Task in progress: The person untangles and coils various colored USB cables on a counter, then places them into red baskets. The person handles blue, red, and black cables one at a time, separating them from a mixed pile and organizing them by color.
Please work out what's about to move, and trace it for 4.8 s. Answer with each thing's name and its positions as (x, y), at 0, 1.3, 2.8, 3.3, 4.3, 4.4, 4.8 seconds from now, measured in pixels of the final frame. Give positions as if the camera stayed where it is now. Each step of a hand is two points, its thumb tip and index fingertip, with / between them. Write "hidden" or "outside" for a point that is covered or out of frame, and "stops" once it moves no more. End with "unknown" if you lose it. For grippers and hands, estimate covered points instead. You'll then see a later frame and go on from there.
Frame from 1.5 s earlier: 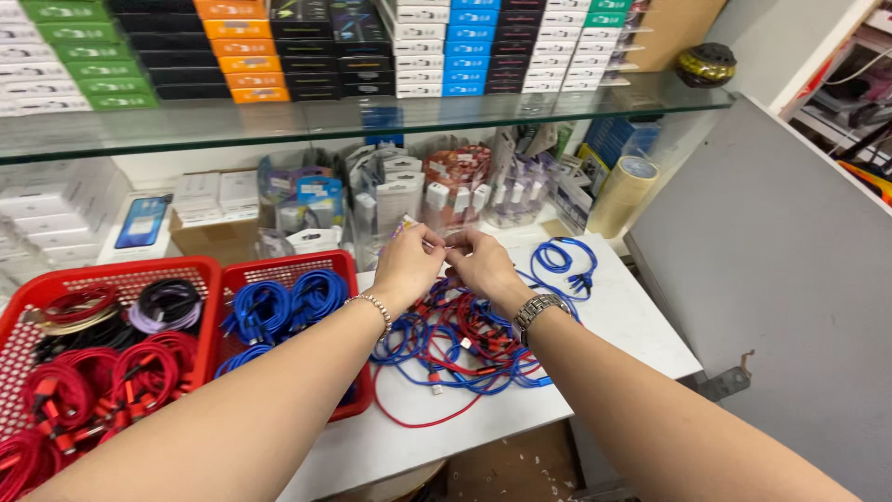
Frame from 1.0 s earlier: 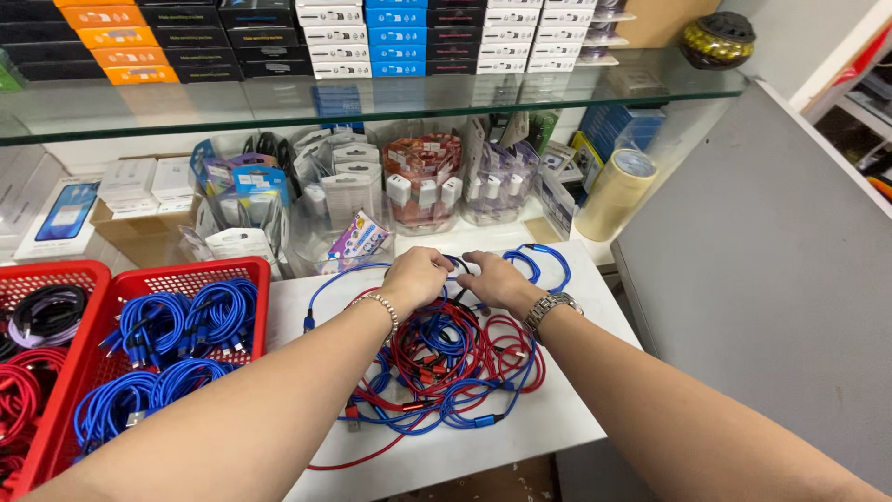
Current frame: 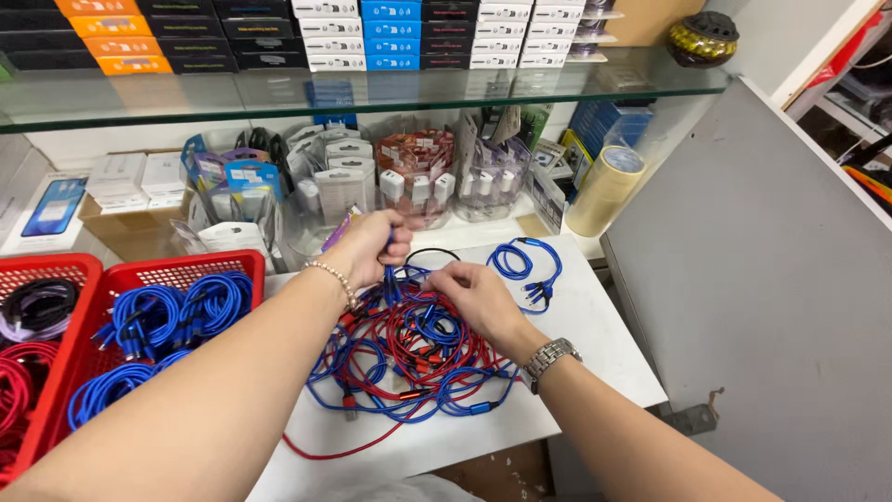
blue braided multi-head USB cable: (393, 279) (299, 256) (361, 264) (348, 315) (373, 324) (374, 313) (327, 269)
left hand: (401, 214)/(419, 223) (331, 273)/(357, 274) (399, 226)/(412, 223) (370, 296)/(394, 283) (401, 284)/(412, 284) (394, 280)/(407, 282) (261, 233)/(277, 235)
right hand: (433, 277)/(426, 282) (377, 334)/(391, 301) (423, 294)/(395, 250) (512, 238)/(500, 254) (420, 311)/(422, 308) (432, 299)/(427, 304) (577, 293)/(570, 283)

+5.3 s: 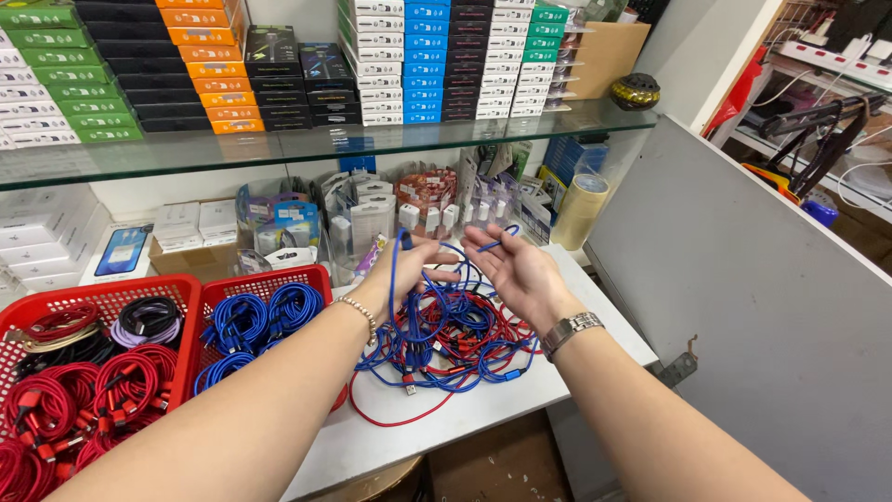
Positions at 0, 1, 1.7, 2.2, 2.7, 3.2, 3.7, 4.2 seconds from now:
blue braided multi-head USB cable: (415, 265) (425, 267) (420, 256) (397, 243) (412, 223) (371, 233) (427, 249) (384, 240)
left hand: (435, 241)/(440, 244) (421, 230)/(445, 246) (429, 217)/(449, 226) (396, 244)/(393, 255) (388, 250)/(384, 267) (357, 188)/(373, 189) (413, 231)/(425, 253) (386, 192)/(406, 195)
right hand: (508, 232)/(491, 231) (550, 281)/(533, 278) (542, 324)/(523, 338) (546, 266)/(544, 247) (498, 189)/(479, 201) (392, 338)/(394, 362) (479, 196)/(476, 209) (411, 281)/(385, 304)

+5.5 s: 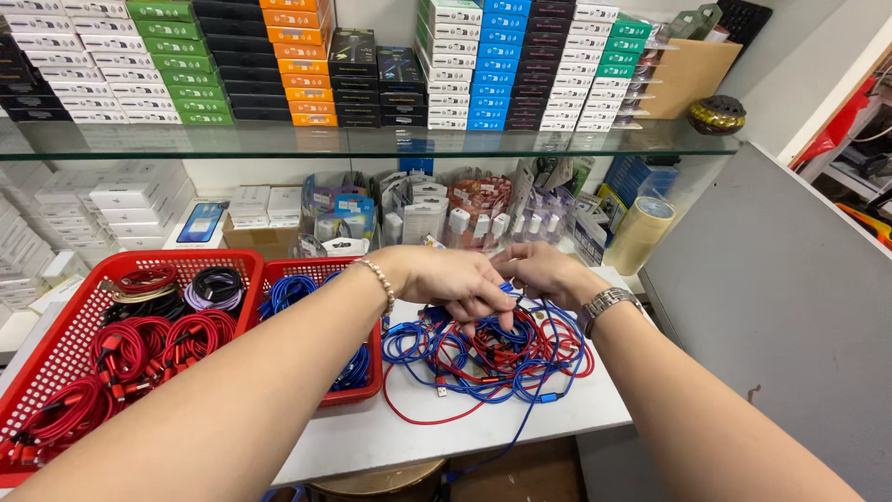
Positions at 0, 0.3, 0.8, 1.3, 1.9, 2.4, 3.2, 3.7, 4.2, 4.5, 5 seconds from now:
blue braided multi-head USB cable: (495, 296) (435, 225) (427, 234) (458, 257) (471, 234) (491, 268) (451, 275) (473, 272) (446, 245) (471, 248) (455, 241)
left hand: (512, 303)/(503, 327) (427, 175)/(433, 190) (399, 198)/(411, 193) (484, 249)/(486, 266) (465, 190)/(482, 200) (491, 234)/(497, 264) (465, 256)/(477, 274) (473, 247)/(478, 279) (456, 207)/(467, 219) (470, 203)/(479, 221) (469, 226)/(477, 241)
right hand: (502, 267)/(497, 273) (509, 300)/(504, 304) (496, 277)/(482, 287) (491, 259)/(468, 282) (467, 295)/(446, 308) (548, 253)/(536, 262) (507, 277)/(500, 286) (522, 222)/(526, 238) (447, 297)/(434, 310) (485, 286)/(503, 248) (429, 293)/(416, 305)

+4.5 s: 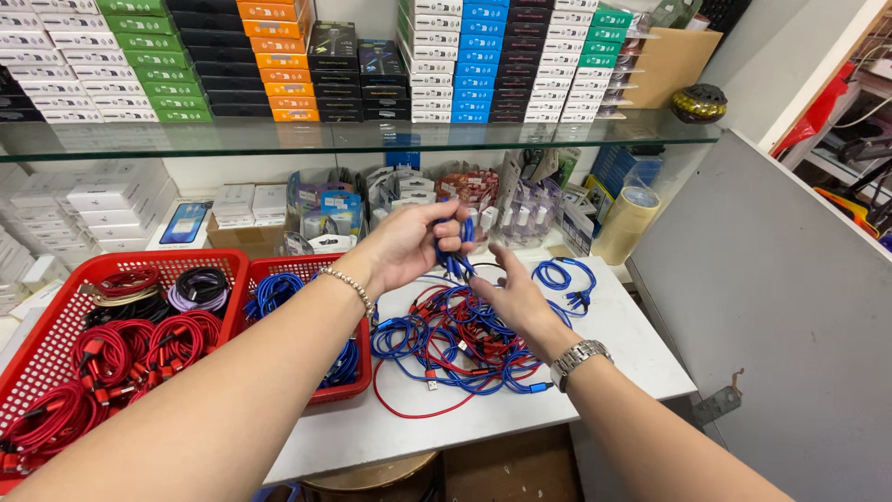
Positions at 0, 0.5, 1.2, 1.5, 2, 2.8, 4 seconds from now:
blue braided multi-head USB cable: (456, 244) (440, 238) (457, 272) (473, 279) (378, 288) (278, 292) (283, 297)
left hand: (453, 199)/(463, 217) (454, 222)/(462, 237) (458, 242)/(468, 263) (468, 282)/(473, 278) (376, 280)/(362, 282) (267, 310)/(255, 302) (456, 293)/(455, 294)
right hand: (472, 282)/(489, 244) (415, 291)/(403, 303) (470, 263)/(462, 260) (476, 266)/(484, 271) (395, 284)/(386, 277) (297, 301)/(293, 276) (514, 305)/(516, 316)

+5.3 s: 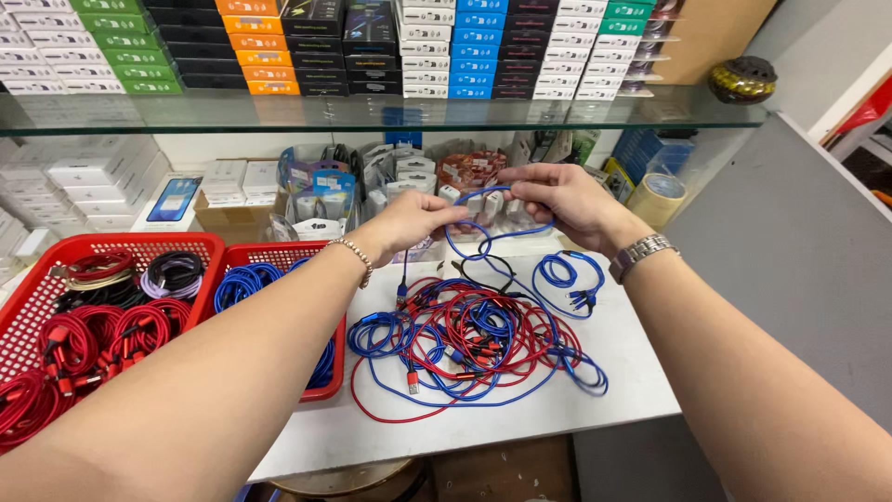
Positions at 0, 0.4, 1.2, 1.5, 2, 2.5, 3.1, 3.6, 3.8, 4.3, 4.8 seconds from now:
blue braided multi-head USB cable: (481, 230) (500, 231) (533, 302) (535, 250) (508, 250) (456, 214) (487, 229) (449, 223) (472, 242) (496, 243) (480, 269)
left hand: (463, 215)/(465, 231) (439, 218)/(437, 229) (488, 271)/(473, 211) (490, 223)/(502, 240) (509, 283)/(503, 278) (465, 219)/(458, 217) (473, 246)/(472, 242) (443, 215)/(442, 215) (446, 230)/(445, 232) (500, 255)/(500, 258) (478, 260)/(469, 273)
right hand: (519, 192)/(503, 179) (598, 209)/(590, 204) (507, 271)/(486, 288) (562, 277)/(556, 304) (540, 240)/(514, 233) (509, 218)/(519, 191) (522, 218)/(526, 224) (504, 276)/(500, 299) (605, 284)/(593, 305) (522, 283)/(498, 280) (489, 280)/(477, 293)

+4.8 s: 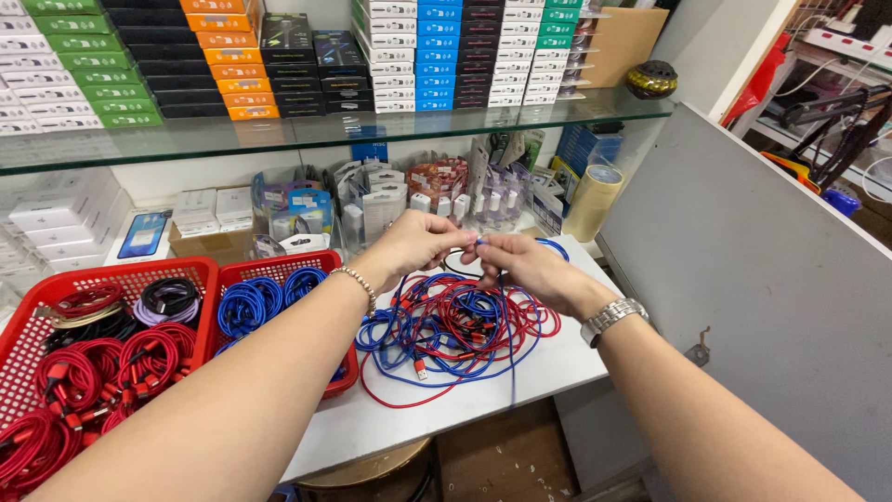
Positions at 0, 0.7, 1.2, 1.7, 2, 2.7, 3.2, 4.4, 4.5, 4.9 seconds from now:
blue braided multi-head USB cable: (474, 245) (448, 237) (480, 199) (473, 257) (500, 229) (485, 252) (472, 214) (493, 267) (496, 230) (464, 262)
left hand: (473, 236)/(465, 250) (433, 240)/(441, 266) (464, 150)/(488, 154) (465, 254)/(472, 276) (487, 184)/(501, 200) (477, 220)/(481, 249) (494, 215)/(498, 232) (491, 221)/(490, 246) (481, 181)/(490, 198) (478, 249)/(468, 275)
right hand: (485, 252)/(475, 266) (506, 218)/(500, 236) (459, 280)/(443, 288) (536, 198)/(530, 217) (519, 241)/(519, 253) (545, 217)/(536, 230) (470, 297)/(451, 316) (539, 250)/(524, 261) (532, 250)/(517, 261) (472, 293)/(458, 305)

